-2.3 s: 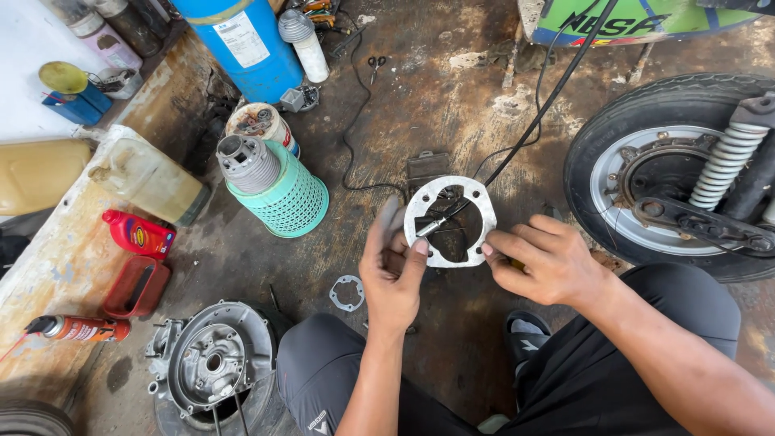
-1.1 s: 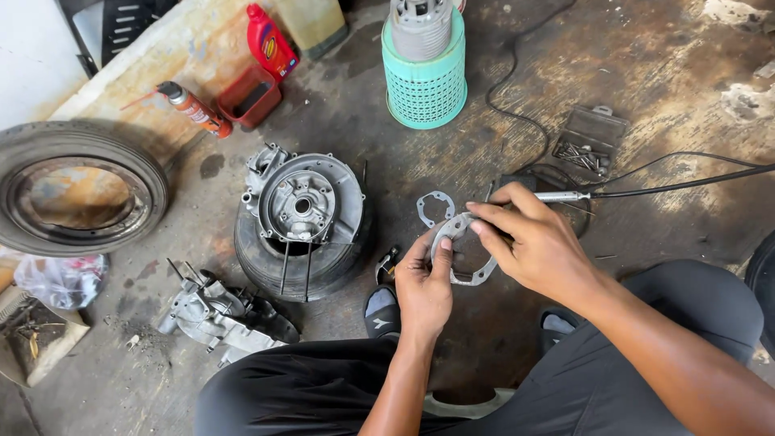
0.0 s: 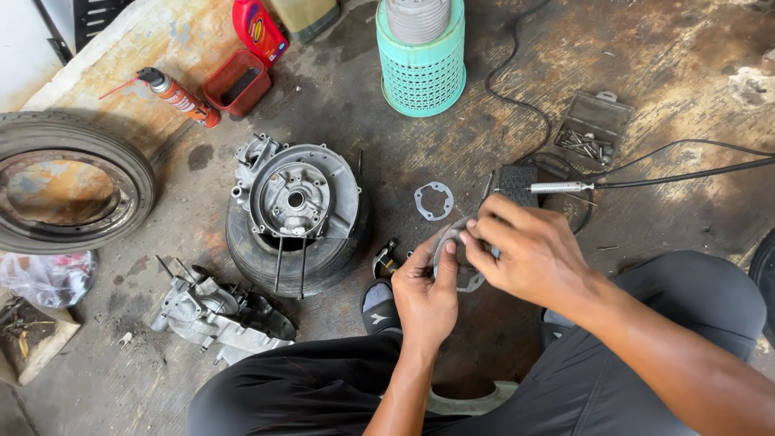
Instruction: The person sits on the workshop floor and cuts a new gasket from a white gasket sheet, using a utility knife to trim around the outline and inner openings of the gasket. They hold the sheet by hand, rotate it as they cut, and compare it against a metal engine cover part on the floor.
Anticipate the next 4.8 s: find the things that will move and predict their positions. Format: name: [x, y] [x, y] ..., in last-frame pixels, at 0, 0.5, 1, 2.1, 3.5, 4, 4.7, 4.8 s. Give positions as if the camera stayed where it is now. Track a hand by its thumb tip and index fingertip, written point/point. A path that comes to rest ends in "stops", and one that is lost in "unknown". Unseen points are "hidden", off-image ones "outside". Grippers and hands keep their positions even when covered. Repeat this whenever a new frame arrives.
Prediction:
thick silver-white gasket plate: [459, 254] [394, 237] [380, 219] [393, 218] [517, 199] [533, 200] [760, 285] [758, 286]
thin grey gasket: [434, 201] [434, 201] [436, 200] [447, 210] [554, 184] [564, 189] outside outside
yellow utility knife: [481, 210] [478, 203] [442, 196] [474, 205] [607, 204] [624, 197] outside outside
left hand: [454, 247]/[455, 233] [377, 236]/[374, 224] [362, 221]/[366, 215] [377, 217]/[375, 208] [499, 186]/[498, 176] [515, 186]/[515, 177] [749, 260]/[757, 249] [746, 261]/[759, 249]
right hand: [469, 235]/[478, 244] [450, 192]/[468, 194] [439, 219]/[446, 193] [460, 203]/[470, 201] [588, 186]/[591, 183] [593, 191]/[598, 187] outside outside

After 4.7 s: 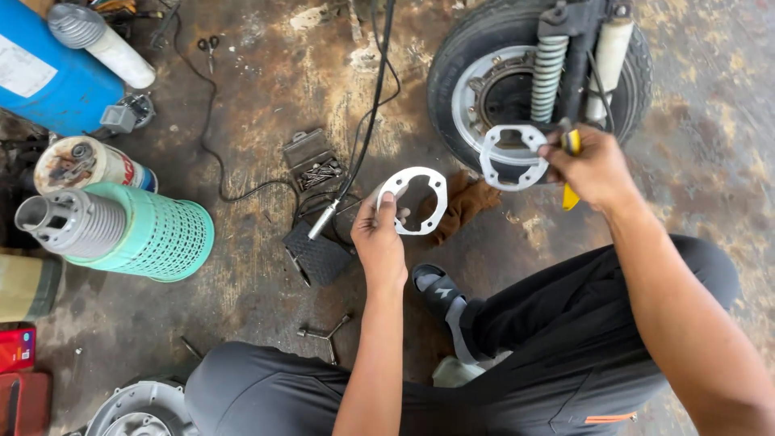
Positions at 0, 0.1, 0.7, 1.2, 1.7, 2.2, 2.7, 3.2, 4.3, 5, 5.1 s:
thick silver-white gasket plate: [412, 201] [415, 201] [382, 207] [385, 215] [378, 242] [320, 252] [279, 279] [282, 285] [275, 280] [283, 276] [282, 276]
thin grey gasket: [515, 157] [502, 175] [461, 198] [450, 199] stops
yellow utility knife: [572, 163] [549, 179] [501, 205] [494, 180] [429, 236] [336, 256] [296, 248] [294, 258] hidden hidden hidden
left hand: [391, 196]/[389, 185] [393, 196]/[393, 182] [360, 205]/[361, 199] [361, 206]/[369, 194] [359, 234]/[360, 221] [292, 260]/[292, 246] [258, 293]/[256, 280] [250, 291]/[263, 268] [265, 284]/[264, 258] [273, 281]/[273, 258] [271, 281]/[273, 256]
right hand: [544, 149]/[548, 145] [520, 168]/[530, 169] [476, 191]/[486, 196] [483, 184]/[507, 198] [425, 252]/[421, 222] [330, 273]/[306, 252] [284, 258]/[269, 247] [284, 264]/[271, 254] [273, 259]/[276, 251] [273, 250]/[286, 255] [273, 257]/[289, 261]

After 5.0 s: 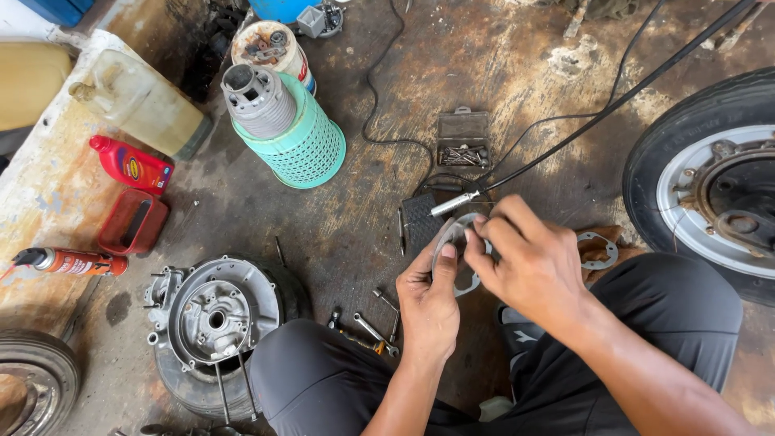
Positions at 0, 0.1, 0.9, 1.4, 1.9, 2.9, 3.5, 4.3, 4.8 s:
left hand: [449, 252]/[454, 229] [448, 251]/[456, 227] [452, 253]/[457, 225] [451, 255]/[453, 224] [451, 253]/[454, 223] [453, 261]/[456, 222] stops
right hand: [476, 226]/[492, 238] [471, 232]/[490, 245] [474, 230]/[491, 240] [473, 232]/[492, 246] [471, 238]/[490, 247] [474, 237]/[491, 247] [471, 244]/[489, 251] stops

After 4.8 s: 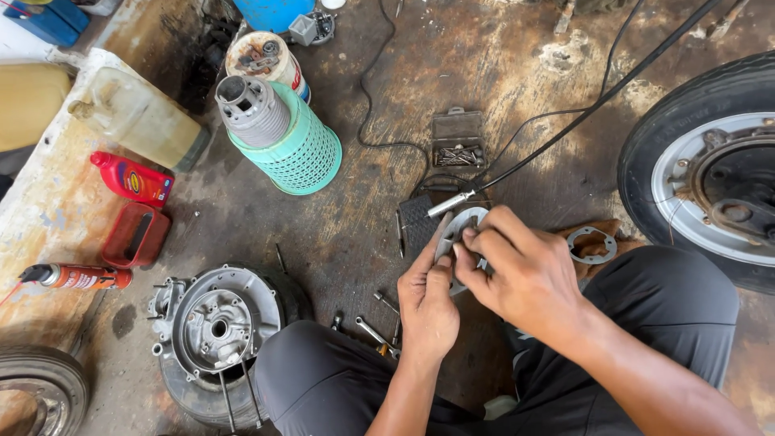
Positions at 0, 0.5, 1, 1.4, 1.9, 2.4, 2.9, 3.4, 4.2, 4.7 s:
thick silver-white gasket plate: [457, 246] [457, 243] [457, 243] [458, 244] [460, 243] [458, 245] [464, 253] [464, 247] [461, 264] [476, 275]
yellow utility knife: hidden hidden hidden hidden hidden hidden [509, 235] [491, 244] [526, 237] [528, 231]
left hand: [444, 267]/[450, 221] [446, 265]/[450, 223] [445, 266]/[448, 225] [447, 267]/[451, 225] [448, 268]/[450, 223] [446, 269]/[450, 224] [443, 249]/[452, 225] [450, 250]/[458, 227] [448, 248]/[445, 244] [452, 253]/[455, 249]
right hand: [463, 246]/[481, 251] [460, 250]/[478, 259] [462, 246]/[482, 256] [462, 253]/[482, 263] [468, 245]/[485, 255] [471, 235]/[491, 248] [484, 235]/[499, 225] [474, 236]/[493, 235] [487, 243]/[493, 236] [497, 252]/[495, 242]

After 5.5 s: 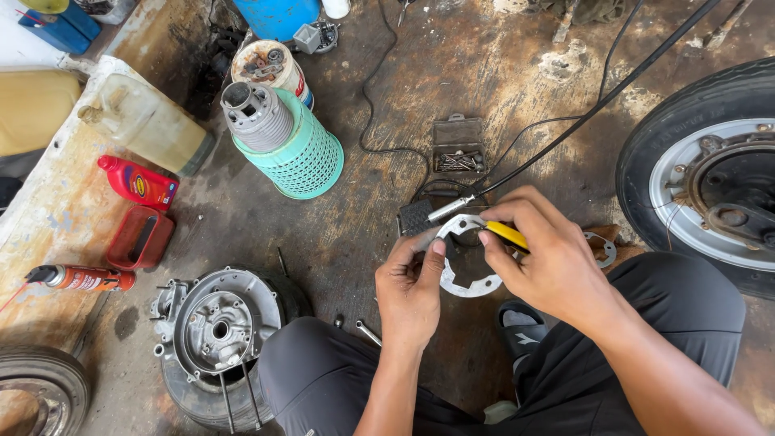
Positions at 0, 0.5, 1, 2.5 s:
yellow utility knife: [506, 234] [489, 231] [491, 230] [489, 239]
left hand: [442, 248]/[447, 233] [450, 249]/[456, 228] stops
right hand: [488, 241]/[491, 219] [478, 236]/[477, 218] [479, 225]/[478, 224] [469, 229]/[472, 234]

